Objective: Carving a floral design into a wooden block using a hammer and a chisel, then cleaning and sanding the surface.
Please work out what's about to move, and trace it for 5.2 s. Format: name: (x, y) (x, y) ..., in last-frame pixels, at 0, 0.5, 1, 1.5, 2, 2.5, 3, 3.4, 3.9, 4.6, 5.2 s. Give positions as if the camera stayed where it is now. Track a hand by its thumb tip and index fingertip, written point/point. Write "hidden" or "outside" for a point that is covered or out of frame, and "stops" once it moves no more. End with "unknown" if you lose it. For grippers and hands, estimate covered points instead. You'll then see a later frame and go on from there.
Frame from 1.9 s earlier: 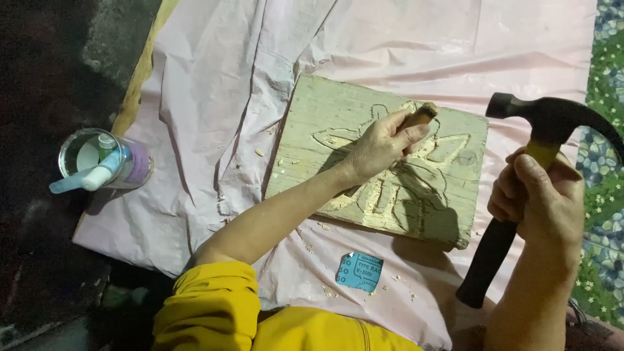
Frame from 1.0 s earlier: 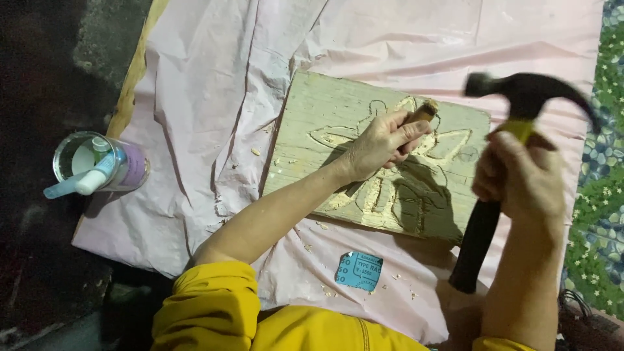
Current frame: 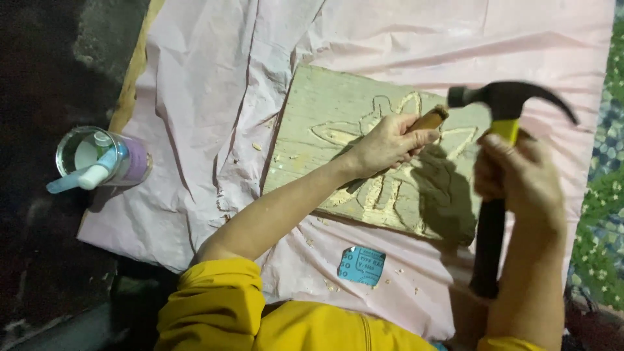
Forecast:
black and yellow claw hammer: (503, 135) (483, 144) (517, 141) (525, 141) (547, 141) (548, 144) (501, 150) (495, 150) (508, 148) (485, 151) (492, 149)
wooden-handled chisel: (405, 139) (409, 145) (398, 143) (409, 136) (404, 142) (405, 146) (400, 148) (395, 152) (399, 144) (395, 156) (394, 147)
left hand: (434, 136)/(429, 142) (439, 147)/(431, 152) (425, 135)/(424, 140) (433, 134)/(430, 144) (431, 137)/(428, 145) (433, 139)/(428, 149) (428, 145)/(422, 155) (425, 145)/(413, 155) (427, 134)/(422, 142) (425, 150)/(414, 156) (425, 143)/(416, 151)
right hand: (490, 140)/(489, 142) (470, 149)/(477, 159) (501, 141)/(500, 146) (511, 143)/(505, 152) (527, 139)/(523, 147) (529, 145)/(524, 148) (488, 155)/(483, 157) (482, 154)/(477, 158) (491, 152)/(492, 156) (472, 155)/(471, 158) (488, 148)/(486, 157)

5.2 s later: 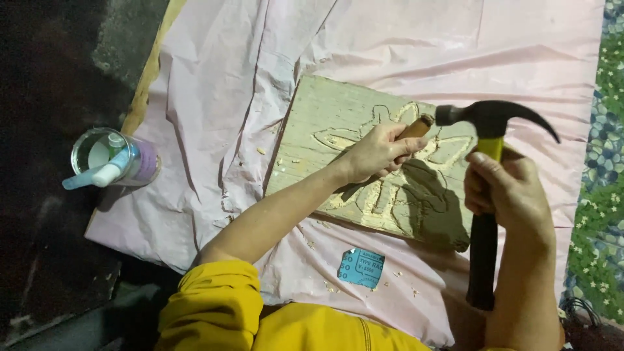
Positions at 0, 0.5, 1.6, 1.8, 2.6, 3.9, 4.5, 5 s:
black and yellow claw hammer: (489, 152) (501, 152) (515, 168) (491, 175) (509, 174) (493, 183) (514, 180) (490, 180)
wooden-handled chisel: (394, 149) (395, 149) (396, 156) (395, 159) (398, 161) (395, 173) (396, 168) (395, 176)
left hand: (424, 146)/(415, 153) (425, 149)/(411, 158) (429, 151)/(415, 161) (429, 157)/(416, 166) (431, 156)/(418, 166) (428, 177)/(412, 178) (429, 161)/(435, 157) (427, 177)/(415, 175)
right hand: (485, 151)/(484, 159) (481, 156)/(478, 161) (502, 170)/(496, 175) (479, 181)/(476, 183) (495, 176)/(490, 178) (480, 188)/(479, 194) (500, 182)/(496, 191) (477, 187)/(476, 189)

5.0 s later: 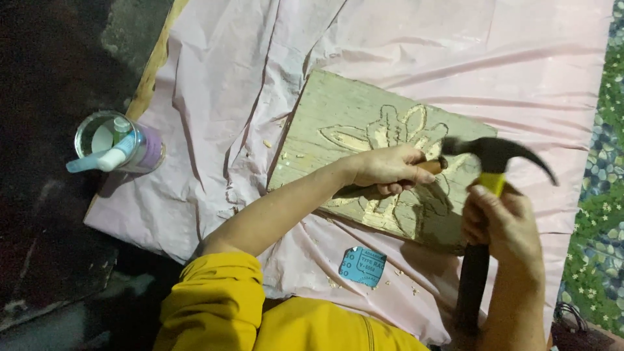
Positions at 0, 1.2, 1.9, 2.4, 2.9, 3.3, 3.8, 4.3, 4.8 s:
black and yellow claw hammer: (490, 185) (485, 194) (506, 184) (492, 184) (500, 179) (499, 181) (488, 185) (474, 188) (506, 189)
wooden-handled chisel: (398, 177) (393, 171) (392, 161) (394, 162) (394, 170) (390, 172) (386, 177) (376, 184) (382, 165)
left hand: (430, 180)/(418, 178) (422, 172)/(423, 169) (424, 159)/(430, 152) (424, 162)/(429, 160) (424, 174)/(420, 174) (422, 175)/(414, 175) (418, 183)/(405, 181) (407, 193)/(397, 188) (417, 160)/(422, 160)
right hand: (478, 192)/(476, 194) (475, 203)/(472, 204) (492, 188)/(486, 189) (480, 191)/(475, 191) (487, 184)/(489, 188) (485, 187)/(486, 189) (475, 192)/(476, 197) (462, 194)/(459, 199) (493, 192)/(490, 195)

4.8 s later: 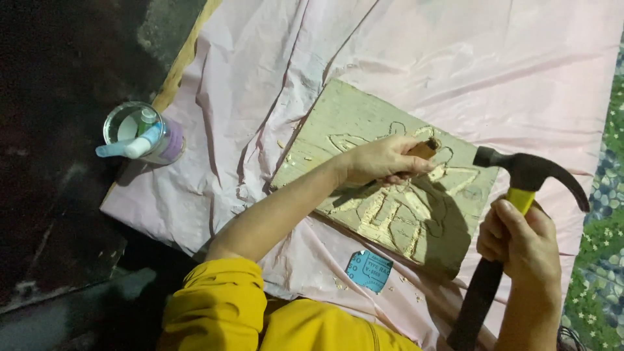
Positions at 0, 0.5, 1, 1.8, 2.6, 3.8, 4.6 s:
black and yellow claw hammer: (518, 202) (511, 205) (513, 202) (513, 194) (516, 197) (491, 196) (488, 198)
wooden-handled chisel: (395, 169) (397, 167) (396, 170) (391, 162) (394, 168) (395, 175) (390, 183)
left hand: (430, 167)/(435, 167) (434, 165)/(442, 153) (432, 170)/(425, 174) (425, 165)/(416, 170) (429, 168)/(434, 167) (430, 180)/(426, 182) (424, 194)/(415, 193)
right hand: (504, 203)/(500, 206) (498, 207)/(493, 209) (496, 205)/(498, 208) (498, 195)/(496, 203) (498, 199)/(494, 196) (475, 201)/(473, 203) (474, 206)/(470, 205)

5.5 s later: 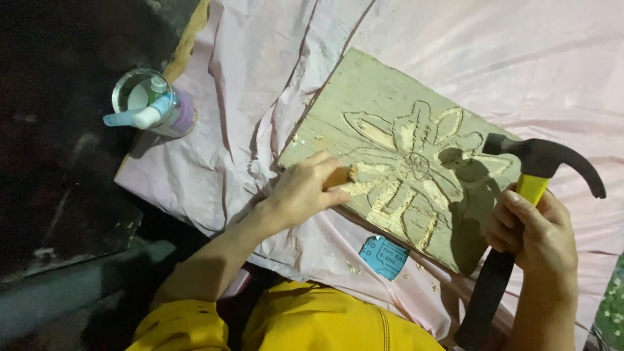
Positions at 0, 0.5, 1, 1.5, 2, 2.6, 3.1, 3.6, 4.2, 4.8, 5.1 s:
black and yellow claw hammer: (528, 190) (568, 220) (566, 184) (588, 199) (580, 198) (581, 196) (586, 203) (583, 199) (574, 197) (576, 196) (552, 184)
wooden-handled chisel: (320, 182) (281, 147) (304, 149) (343, 180) (345, 183) (354, 173) (456, 162) (426, 135) (428, 136) (441, 147) (443, 155)
wooden block with flower carving: (402, 160) (402, 157) (425, 146) (431, 147) stops
left hand: (348, 196)/(344, 171) (309, 151)/(295, 127) (333, 154)/(317, 136) (355, 189)/(386, 172) (367, 193)/(359, 187) (388, 189)/(382, 170) (481, 167)/(486, 156) (452, 104)/(459, 119) (461, 124)/(459, 117) (474, 148)/(473, 139) (479, 160)/(473, 161)
right hand: (511, 193)/(509, 194) (554, 213)/(548, 207) (554, 179)/(550, 173) (579, 193)/(552, 200) (569, 193)/(551, 199) (577, 191)/(556, 196) (571, 201)/(559, 199) (565, 198)/(559, 195) (559, 196)/(552, 195) (572, 193)/(551, 191) (545, 186)/(529, 185)

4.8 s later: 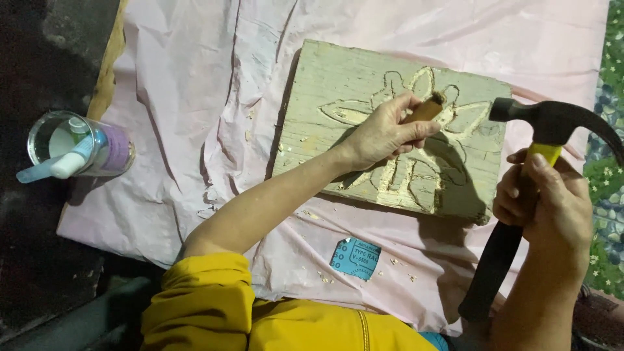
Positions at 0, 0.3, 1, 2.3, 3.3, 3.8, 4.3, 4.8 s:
black and yellow claw hammer: (541, 158) (516, 150) (546, 124) (521, 134) (527, 170) (510, 172) stops
wooden-handled chisel: (401, 133) (405, 140) (403, 138) (400, 143) (409, 118) (303, 184) (285, 159) (299, 170)
left hand: (433, 127)/(431, 118) (440, 138)/(436, 141) (438, 139)/(432, 143) (437, 145)/(428, 146) (442, 118)/(449, 128) (320, 197)/(329, 191) (313, 152)/(316, 149) (322, 160)/(328, 157)
right hand: (537, 156)/(517, 157) (510, 153)/(495, 155) (534, 128)/(522, 137) (502, 137)/(505, 147) (515, 174)/(505, 178) (503, 175)/(496, 181) stops

